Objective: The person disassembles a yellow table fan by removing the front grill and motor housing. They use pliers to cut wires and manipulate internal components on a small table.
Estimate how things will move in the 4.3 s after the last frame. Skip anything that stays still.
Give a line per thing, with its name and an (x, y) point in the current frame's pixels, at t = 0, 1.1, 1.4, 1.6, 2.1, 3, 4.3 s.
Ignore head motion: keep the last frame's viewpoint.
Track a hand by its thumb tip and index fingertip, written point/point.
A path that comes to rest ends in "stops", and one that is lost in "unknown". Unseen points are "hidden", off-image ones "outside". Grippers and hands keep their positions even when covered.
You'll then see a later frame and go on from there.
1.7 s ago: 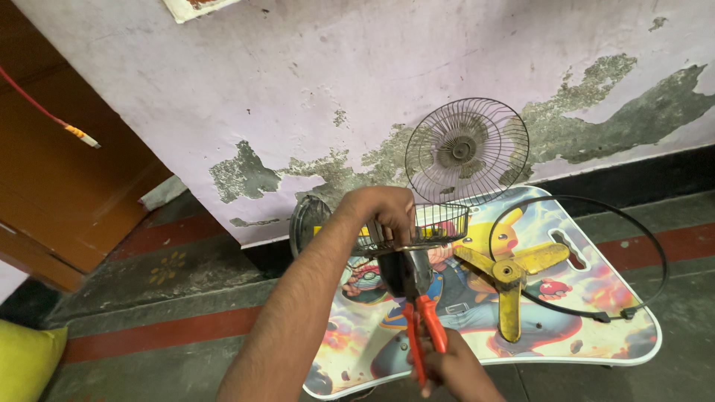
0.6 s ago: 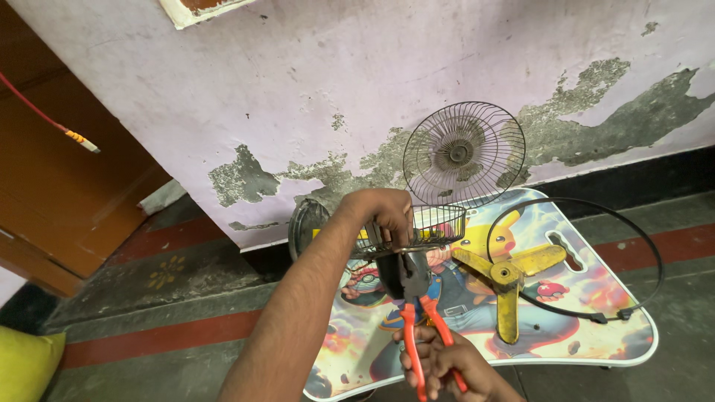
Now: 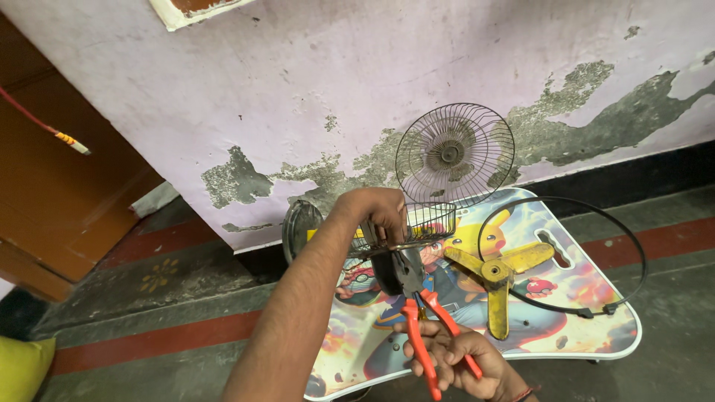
red-handled pliers: (419, 301) (455, 315) stops
left hand: (392, 247)/(398, 239) (395, 245)/(398, 241) (391, 247)/(395, 240) (392, 248)/(395, 243) (400, 242)/(404, 240) (397, 236)/(403, 235) (401, 233)/(406, 231)
right hand: (453, 355)/(402, 325) (402, 259)/(409, 255) (398, 255)/(408, 258) (398, 253)/(406, 255) (402, 259)/(408, 257) (406, 253)/(413, 253) (405, 252)/(411, 252)

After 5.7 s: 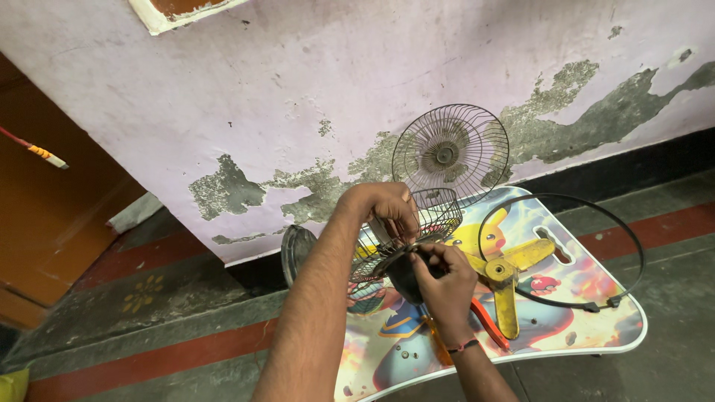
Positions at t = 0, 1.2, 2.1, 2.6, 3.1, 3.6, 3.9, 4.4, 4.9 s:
yellow table fan body with black motor and rear grill: (397, 256) (397, 255) (396, 254) (397, 255) (397, 256) (404, 258) (405, 259) (406, 270) (407, 270)
left hand: (410, 236)/(413, 235) (411, 235)/(413, 234) (412, 235)/(415, 234) (412, 236)/(414, 232) (412, 237)/(413, 235) (415, 242)/(416, 238) (416, 248)/(416, 243) (426, 266)/(416, 258) (423, 240)/(421, 251)
right hand: (416, 255)/(424, 249) (414, 253)/(423, 248) (416, 253)/(423, 249) (416, 251)/(422, 246) (415, 253)/(422, 248) (460, 275)/(459, 268) (477, 298)/(478, 292) (434, 275)/(431, 272) (428, 270)/(427, 272)

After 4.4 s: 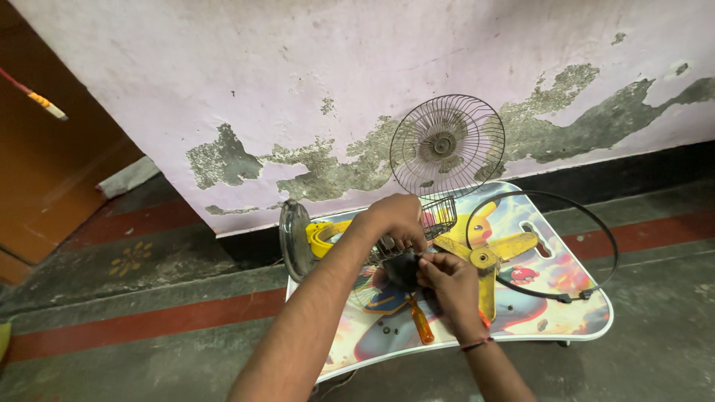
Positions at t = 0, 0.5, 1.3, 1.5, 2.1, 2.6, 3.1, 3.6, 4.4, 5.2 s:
red-handled pliers: (483, 317) (483, 317) (483, 317) (483, 317) (483, 317) (448, 288) (455, 274) (460, 277) stops
left hand: (417, 252)/(407, 244) (415, 226)/(413, 238) (408, 238)/(408, 238) (403, 221)/(404, 224) (436, 320)/(433, 324) (422, 317)/(417, 318) (387, 319)/(384, 318) (365, 338)/(361, 338) (354, 344)/(354, 343) (338, 289)/(312, 264)
right hand: (423, 261)/(420, 259) (418, 256)/(417, 257) (416, 258)/(416, 258) (422, 261)/(422, 259) (469, 295)/(471, 285) (455, 314)/(455, 283) (450, 309)/(451, 296) (439, 302)/(441, 300) (371, 342)/(372, 341) (467, 266)/(478, 242)

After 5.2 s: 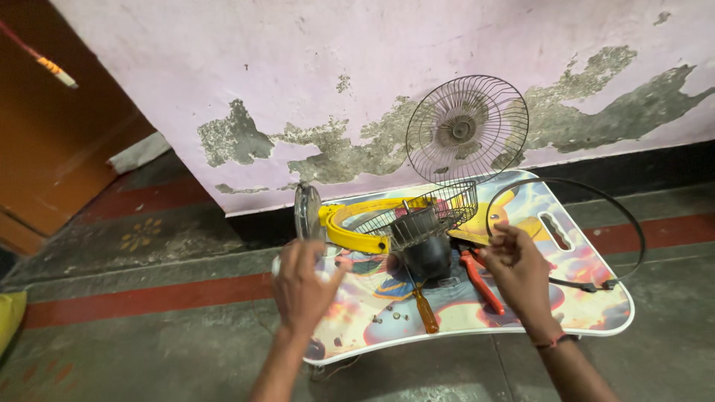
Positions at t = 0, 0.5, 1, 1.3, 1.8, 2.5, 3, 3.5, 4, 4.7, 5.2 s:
yellow table fan body with black motor and rear grill: (413, 231) (418, 230) (413, 225) (404, 209) (400, 204) stops
red-handled pliers: (471, 265) (471, 265) (471, 265) (471, 265) (471, 265) (471, 265) (476, 264) (472, 270) (418, 259) stops
orange-handled screwdriver: (420, 299) (420, 299) (420, 299) (425, 297) (493, 288) (458, 280) (446, 284) stops
yellow three-blade fan propeller: (503, 231) (503, 231) (503, 231) (503, 231) (503, 231) (503, 231) (512, 245) (521, 257) stops
left hand: (352, 268)/(326, 241) (388, 257)/(365, 228) (399, 236)/(383, 210) (404, 216)/(389, 191) (397, 201)/(382, 178) (397, 200)/(381, 178) (396, 199)/(381, 178) (395, 199)/(381, 180) (393, 198)/(379, 177) (389, 200)/(378, 186) (386, 201)/(378, 188)
right hand: (485, 251)/(498, 227) (502, 260)/(508, 245) (484, 280)/(489, 264) (412, 332)/(430, 299) (510, 300)/(510, 294) (456, 293)/(468, 283) (475, 294)/(496, 268) (484, 318)/(459, 291) (450, 314)/(402, 287) (454, 302)/(397, 276) (449, 307)/(393, 273)

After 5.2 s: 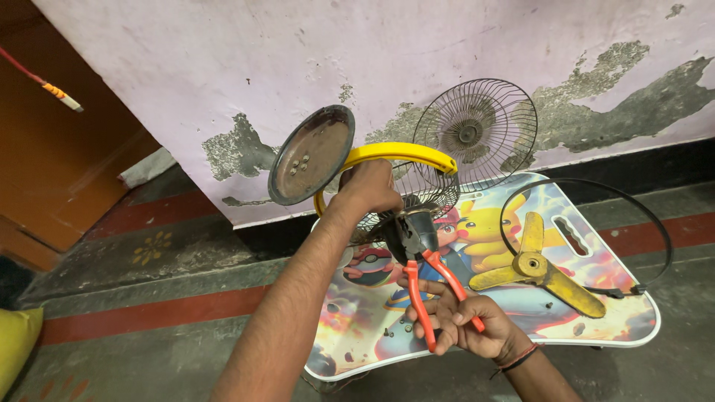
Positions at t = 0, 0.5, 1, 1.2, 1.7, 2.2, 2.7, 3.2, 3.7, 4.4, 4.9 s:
right hand: (462, 318)/(403, 283) (457, 321)/(410, 290) (439, 325)/(410, 286) (459, 323)/(402, 294) (468, 320)/(404, 292) (438, 327)/(410, 287) (461, 321)/(400, 292) (466, 321)/(402, 290) (469, 316)/(407, 287) (436, 326)/(400, 294) (464, 320)/(399, 294)

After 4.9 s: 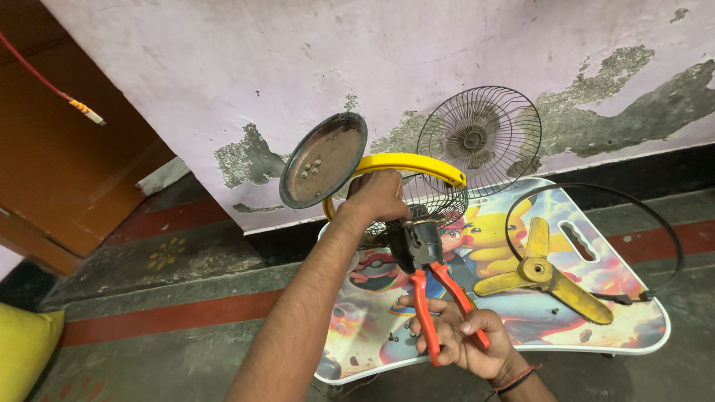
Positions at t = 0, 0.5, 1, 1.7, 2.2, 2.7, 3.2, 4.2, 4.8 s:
yellow table fan body with black motor and rear grill: (410, 218) (409, 217) (408, 215) (399, 224) (391, 228) (393, 230) (395, 230) (403, 230) (406, 231)
red-handled pliers: (429, 276) (428, 275) (429, 272) (458, 262) (449, 296) (449, 296) (449, 296) (480, 321) (414, 307)
left hand: (403, 220)/(394, 206) (401, 220)/(393, 204) (399, 215)/(391, 203) (391, 222)/(379, 214) (393, 224)/(381, 209) (392, 225)/(381, 214) (395, 227)/(384, 213) (401, 229)/(390, 187) (395, 229)/(396, 228)
right hand: (467, 327)/(403, 301) (462, 324)/(404, 299) (438, 326)/(434, 304) (465, 276)/(481, 263) (403, 240)/(411, 236) (398, 238)/(406, 238) (431, 245)/(439, 235) (477, 358)/(456, 329) (453, 354)/(404, 326)

